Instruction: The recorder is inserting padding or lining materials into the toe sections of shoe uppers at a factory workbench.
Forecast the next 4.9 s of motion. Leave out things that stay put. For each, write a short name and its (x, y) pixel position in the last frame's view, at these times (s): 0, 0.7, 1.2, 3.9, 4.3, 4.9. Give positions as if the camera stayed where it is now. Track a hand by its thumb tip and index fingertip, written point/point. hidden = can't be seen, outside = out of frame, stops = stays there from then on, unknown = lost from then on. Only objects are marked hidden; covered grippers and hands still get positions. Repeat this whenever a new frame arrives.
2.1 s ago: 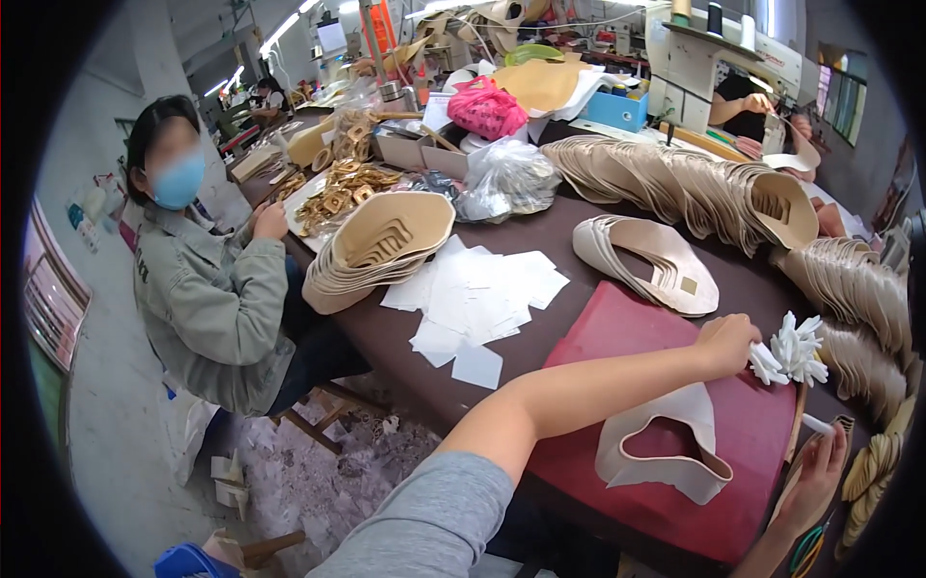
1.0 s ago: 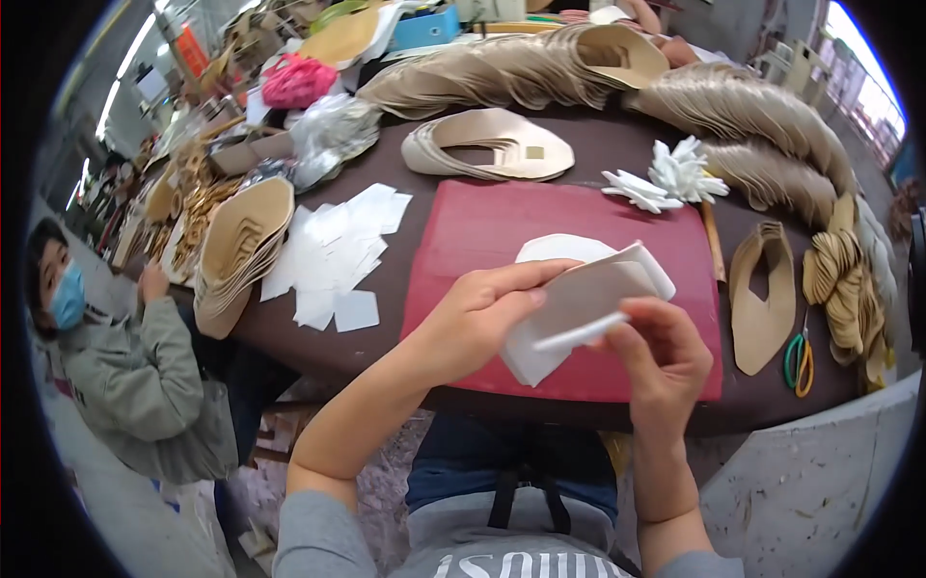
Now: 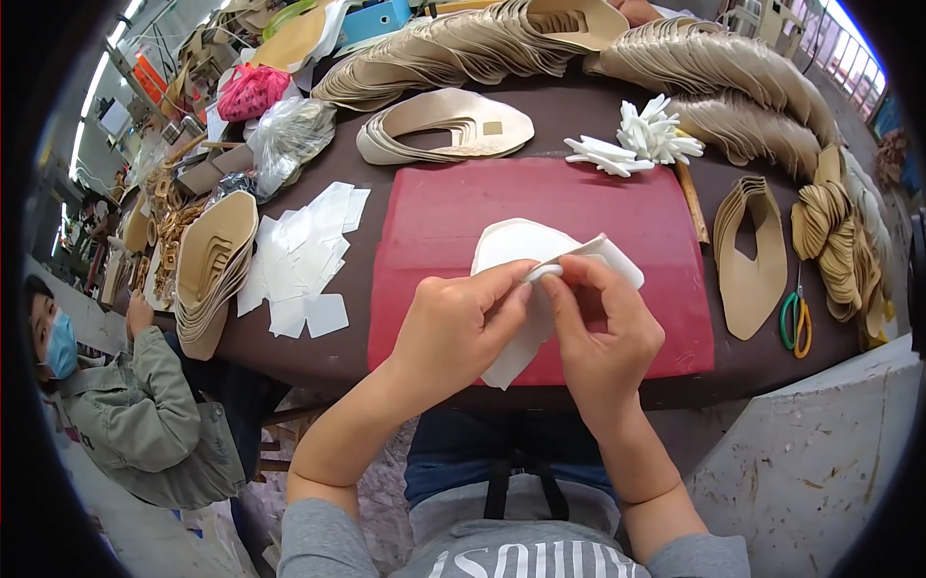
cream satin shoe upper: (543, 282) (523, 284) (527, 280) (539, 298) (597, 268) (472, 219)
white foam padding strip: (544, 272) (536, 269) (532, 256) hidden hidden hidden
tan shoe lining: (751, 263) (751, 263) (751, 263) (751, 263) (751, 263) (739, 278)
left hand: (517, 302)/(530, 269) (496, 319)/(501, 278) (500, 309)/(505, 275) (506, 198)/(538, 174) (605, 367)/(632, 346) (711, 264)/(699, 259)
right hand: (558, 288)/(574, 268) (547, 304)/(542, 300) (534, 291)/(531, 278) (616, 358)/(614, 341) (741, 299)/(748, 291) (769, 304)/(771, 301)

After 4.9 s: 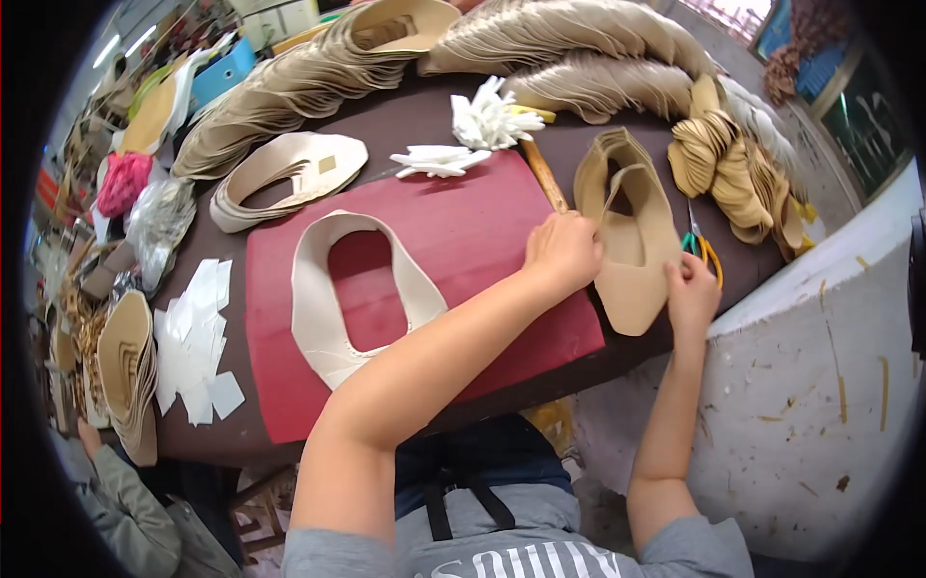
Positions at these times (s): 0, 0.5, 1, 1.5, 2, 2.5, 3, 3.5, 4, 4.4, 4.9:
cream satin shoe upper: (362, 296) (362, 296) (362, 296) (362, 296) (420, 252) (345, 295) (376, 283) (378, 270) (392, 266) (425, 268) (405, 261)
tan shoe lining: (634, 249) (370, 332) (376, 336) (382, 337) (370, 328) (385, 299) (380, 323) (377, 325) (422, 236) (448, 228) (443, 218)
left hand: (594, 244)/(580, 241) (333, 352)/(319, 326) (355, 368)/(337, 342) (361, 370)/(341, 345) (448, 400)/(436, 363) (453, 382)/(443, 333) (446, 375)/(438, 335) (437, 352)/(438, 315) (446, 316)/(439, 288) (470, 278)/(466, 254) (474, 257)/(476, 240)
right hand: (678, 264)/(680, 259) (441, 325)/(437, 286) (445, 337)/(439, 318) (454, 336)/(448, 321) (459, 313)/(448, 292) (455, 265)/(438, 252) (456, 271)/(445, 259) (467, 247)/(467, 241) (478, 227)/(473, 222) (491, 231)/(480, 222) (493, 223)/(491, 209)

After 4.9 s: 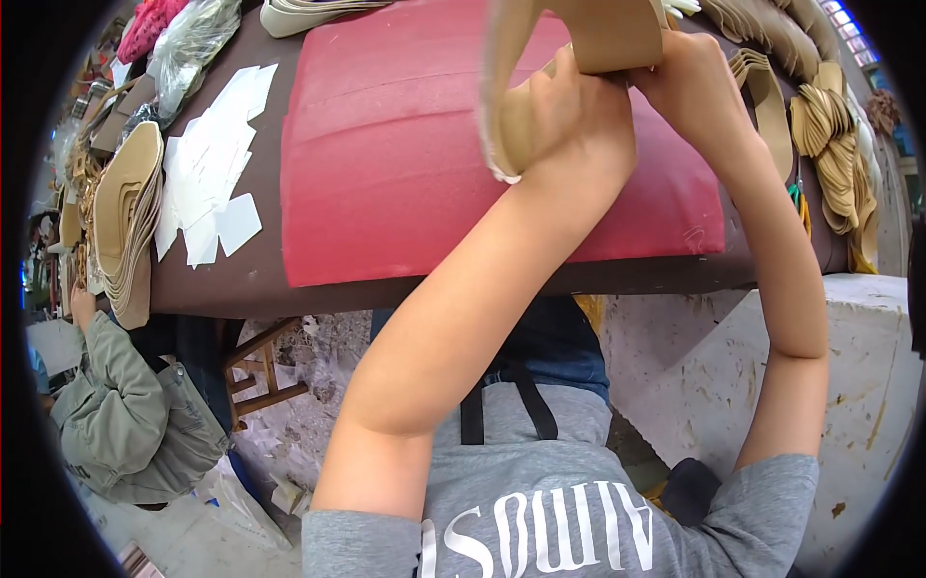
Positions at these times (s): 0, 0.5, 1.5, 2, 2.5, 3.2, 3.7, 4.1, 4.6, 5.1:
cream satin shoe upper: (495, 94) (645, 83) (663, 51) (544, 43) (365, 89) (366, 91) (358, 135) (346, 136) (365, 61) (399, 36)
tan shoe lining: (579, 43) (660, 37) (651, 64) (572, 29) (436, 124) (462, 70) (511, 74) (483, 73) (452, 81) (433, 33)
left hand: (609, 99)/(609, 83) (609, 102)/(605, 107) (633, 94)/(636, 78) (431, 114)/(427, 115) (378, 220)/(379, 157) (298, 202)/(318, 194) (277, 224)/(295, 205) (276, 229)/(293, 205) (344, 194)/(364, 161) (315, 197)/(330, 162)
right hand: (640, 70)/(640, 54) (656, 93)/(675, 87) (677, 76)/(690, 70) (591, 130)/(582, 89) (489, 183)/(469, 148) (370, 179)/(348, 155) (359, 197)/(338, 157) (359, 234)/(318, 186) (445, 238)/(430, 151) (457, 188)/(430, 140)

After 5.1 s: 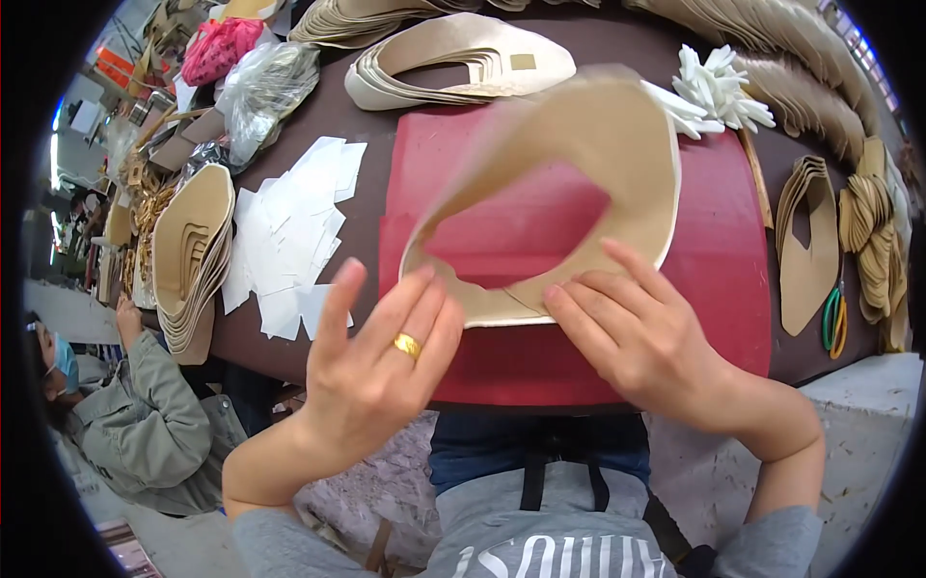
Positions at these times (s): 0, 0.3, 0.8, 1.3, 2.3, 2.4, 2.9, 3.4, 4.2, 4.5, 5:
cream satin shoe upper: (535, 202) (439, 230) (492, 222) (495, 219) (489, 297) (478, 293) (290, 254) (208, 261) (204, 267) stops
tan shoe lining: (557, 188) (447, 229) (495, 199) (498, 196) (490, 261) (503, 314) (332, 347) (205, 243) (200, 250) stops
cream satin shoe upper: (460, 58) (460, 58) (460, 58) (460, 58) (460, 58) (460, 58) (460, 58) (460, 58) (434, 76) (435, 75) (442, 65)
left hand: (437, 329)/(456, 305) (456, 384)/(465, 360) (439, 374)/(441, 350) (445, 373)/(452, 353) (460, 420)/(454, 404) (403, 399)/(397, 382) (125, 361)/(160, 328) (208, 318)/(203, 319) (416, 159)/(430, 127) (424, 157)/(433, 136) (344, 155)/(360, 131)
right hand: (564, 342)/(548, 301) (559, 360)/(536, 338) (552, 345)/(536, 326) (544, 357)/(522, 334) (640, 290)/(623, 250) (651, 269)/(632, 238) (664, 200)/(642, 209) (638, 226)/(629, 240) (474, 111)/(472, 113) (472, 113)/(474, 119) outside

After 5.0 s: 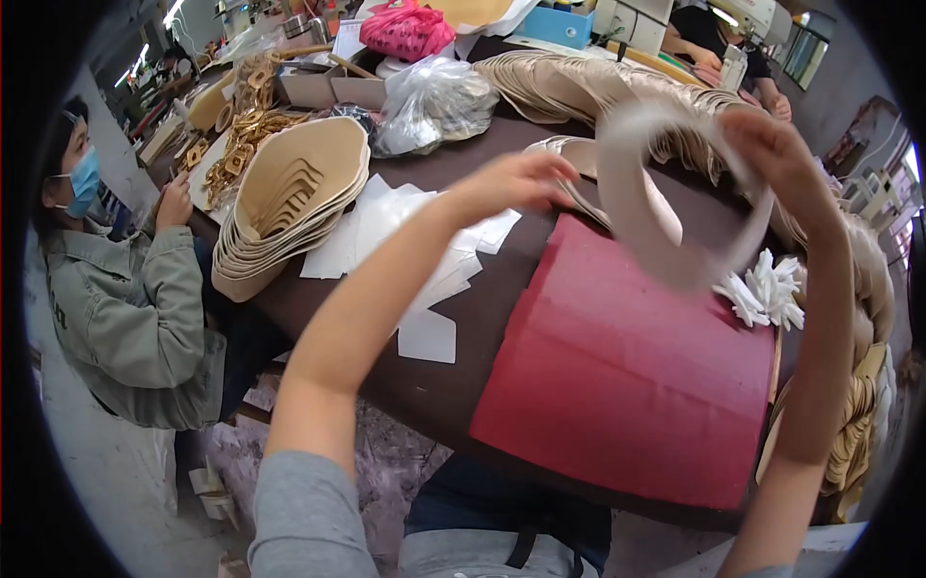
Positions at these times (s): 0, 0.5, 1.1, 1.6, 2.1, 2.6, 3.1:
cream satin shoe upper: (680, 195) (619, 386) (619, 386) (619, 386) (619, 386) (699, 379) (699, 366)
white butterfly-shaped reinforcement sheet: hidden hidden (456, 210) (564, 300) (574, 482) (759, 530) (768, 469)
left hand: (544, 196)/(563, 185) (411, 260)/(426, 234) (422, 235)/(441, 220) (474, 352)/(497, 302) (506, 513)/(518, 486) (701, 480)/(733, 414) (738, 518)/(758, 473)
right hand: (724, 150)/(708, 142) (470, 229)/(448, 210) (477, 219)/(473, 213) (647, 348)/(650, 321) (601, 495)/(611, 485) (773, 510)/(798, 484) (764, 484)/(809, 458)

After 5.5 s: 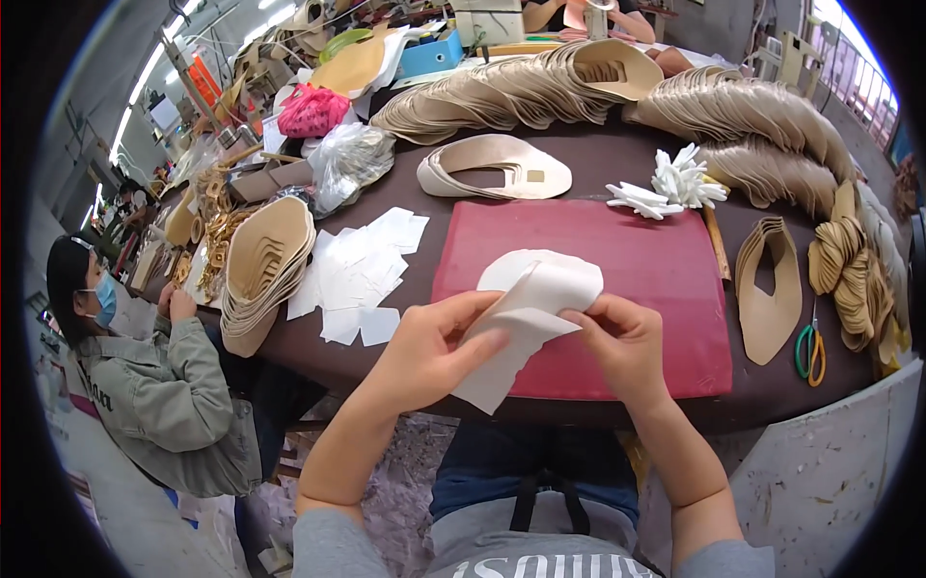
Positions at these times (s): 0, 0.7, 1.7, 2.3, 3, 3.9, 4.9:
cream satin shoe upper: (528, 311) (475, 356) (491, 332) (564, 256) (597, 278) (590, 281) (563, 274)
white butterfly-shaped reinforcement sheet: (524, 325) (523, 364) (547, 243) (561, 306) (586, 300) (594, 300) (526, 258)
white foam padding strip: hidden hidden hidden (631, 206) (593, 271) (596, 266) (579, 279)
left hand: (498, 330)/(507, 305) (527, 360)/(577, 354) (497, 273)/(487, 240) (520, 305)/(537, 284) (549, 280)/(582, 258) (577, 283)/(580, 266) (560, 281)/(593, 233)
right hand: (569, 321)/(564, 324) (568, 313)/(555, 297) (650, 236)/(628, 236) (644, 215)/(642, 205) (608, 281)/(614, 257) (622, 262)/(636, 247) (663, 259)/(663, 252)

